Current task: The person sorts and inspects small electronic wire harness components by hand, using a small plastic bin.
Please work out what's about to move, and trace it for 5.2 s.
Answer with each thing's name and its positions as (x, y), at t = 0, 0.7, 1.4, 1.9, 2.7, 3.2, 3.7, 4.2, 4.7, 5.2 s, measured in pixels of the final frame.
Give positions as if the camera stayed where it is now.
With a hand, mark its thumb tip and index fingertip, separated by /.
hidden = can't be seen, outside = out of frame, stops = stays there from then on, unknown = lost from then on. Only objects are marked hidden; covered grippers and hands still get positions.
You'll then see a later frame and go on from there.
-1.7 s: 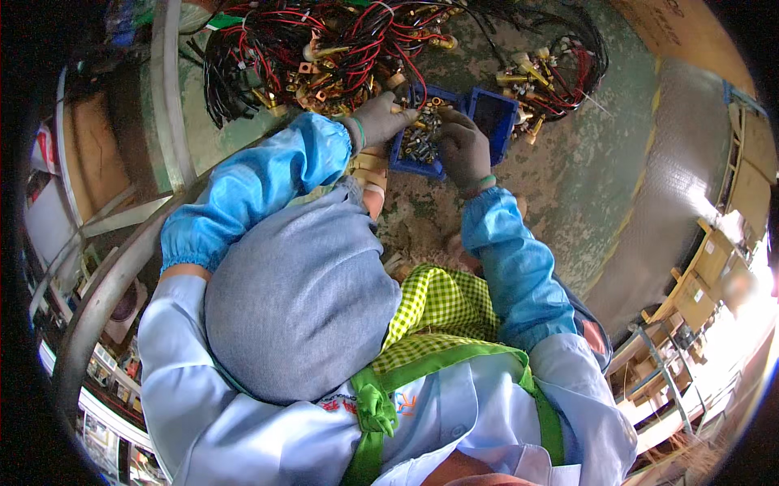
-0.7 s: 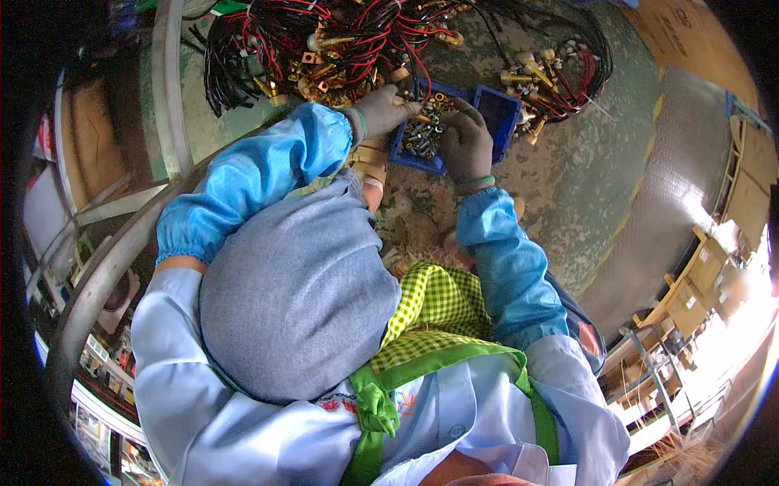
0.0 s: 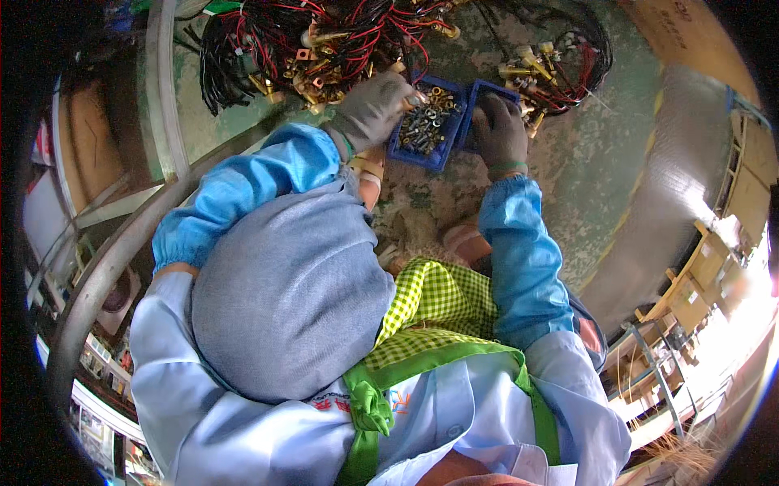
brass valve with red and black wires: hidden hidden hidden hidden (457, 34) (410, 104) stops
left hand: (404, 101)/(409, 84) (409, 112)/(422, 102) (400, 114)/(420, 107) (410, 113)/(423, 105) (378, 75)/(387, 46) (425, 95)/(417, 92) (423, 99)/(397, 87) (420, 102)/(393, 86) (422, 102)/(390, 87) (420, 95)/(417, 87)
right hand: (479, 112)/(488, 98) (453, 120)/(447, 103) (447, 120)/(444, 105) (440, 128)/(435, 111) (449, 45)/(461, 37) (438, 122)/(433, 109) (453, 124)/(446, 107) (448, 122)/(442, 107) (444, 123)/(440, 108) (475, 112)/(471, 114)

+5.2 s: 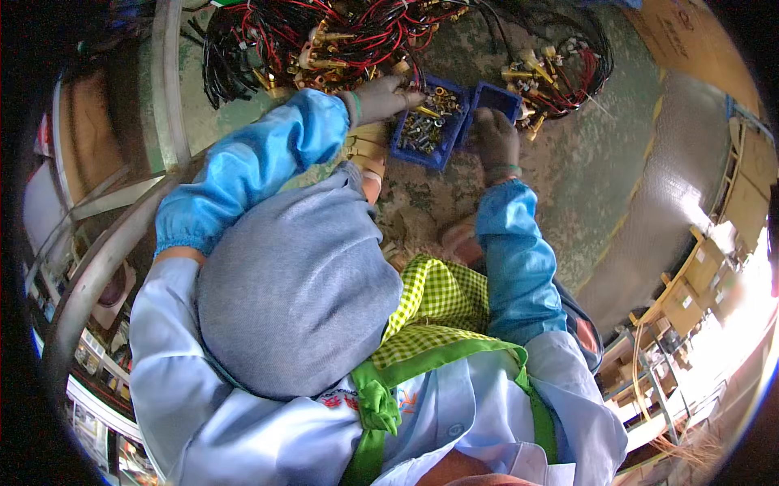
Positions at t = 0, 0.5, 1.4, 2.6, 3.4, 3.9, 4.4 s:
brass valve with red and black wires: (419, 107) (425, 89) (439, 89) (436, 87) (432, 86) (324, 0) hidden
left hand: (426, 95)/(422, 86) (432, 81)/(425, 105) (438, 84)/(423, 97) (441, 94)/(429, 103) (432, 97)/(429, 94) (315, 9)/(320, 13) (421, 76)/(420, 59)
right hand: (479, 114)/(474, 115) (436, 99)/(430, 91) (451, 127)/(443, 110) (446, 124)/(447, 104) (444, 119)/(448, 102) (436, 64)/(446, 46) (419, 48)/(441, 28)

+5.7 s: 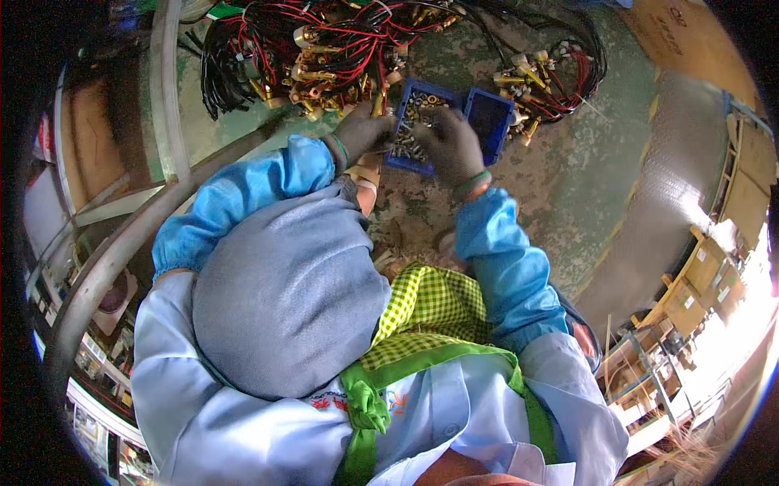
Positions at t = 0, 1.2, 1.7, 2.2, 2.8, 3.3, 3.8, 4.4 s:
brass valve with red and black wires: (379, 106) (404, 103) (407, 104) (418, 98) (430, 97) stops
left hand: (396, 119)/(398, 115) (401, 116)/(402, 99) (398, 117)/(402, 96) (413, 112)/(417, 93) (429, 105)/(413, 105) (434, 101)/(413, 109) (434, 102)/(422, 103) (431, 105)/(428, 95)
right hand: (417, 131)/(425, 116) (450, 114)/(441, 107) (444, 115)/(437, 101) (439, 97)/(430, 99) (480, 128)/(483, 110) (442, 129)/(439, 114) (447, 127)/(444, 111) (436, 132)/(435, 112)

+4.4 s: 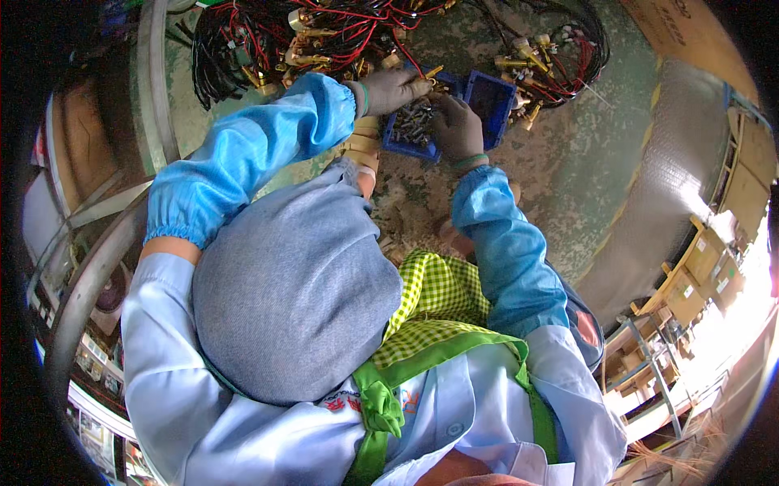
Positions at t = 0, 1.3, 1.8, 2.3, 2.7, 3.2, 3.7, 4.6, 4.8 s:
brass valve with red and black wires: hidden (420, 73) (412, 80) (417, 80) (417, 78) (415, 81) (418, 88) (414, 94) (411, 97)
left hand: (429, 87)/(426, 77) (377, 68)/(349, 52) (410, 79)/(409, 87) (415, 81)/(399, 90) (416, 79)/(402, 85) (417, 84)/(399, 89) (419, 86)/(399, 86) (400, 102)/(395, 108) (387, 108)/(400, 106)
right hand: (435, 115)/(434, 95) (417, 48)/(429, 43) (450, 102)/(454, 84) (441, 109)/(433, 98) (440, 111)/(436, 91) (443, 107)/(437, 88) (429, 116)/(426, 98) (445, 104)/(441, 90) (439, 98)/(433, 88)

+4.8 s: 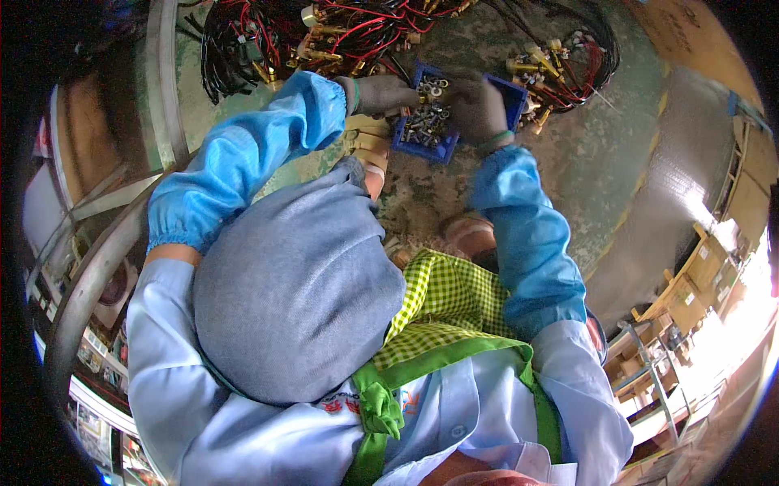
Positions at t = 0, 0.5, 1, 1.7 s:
brass valve with red and black wires: (422, 97) (423, 98) (420, 97) (369, 70)
left hand: (397, 108)/(410, 106) (392, 112)/(409, 108) (386, 108)/(412, 106) (353, 75)/(350, 63)
right hand: (450, 99)/(444, 90) (449, 92)/(443, 82) (456, 96)/(450, 85) (500, 103)/(501, 102)

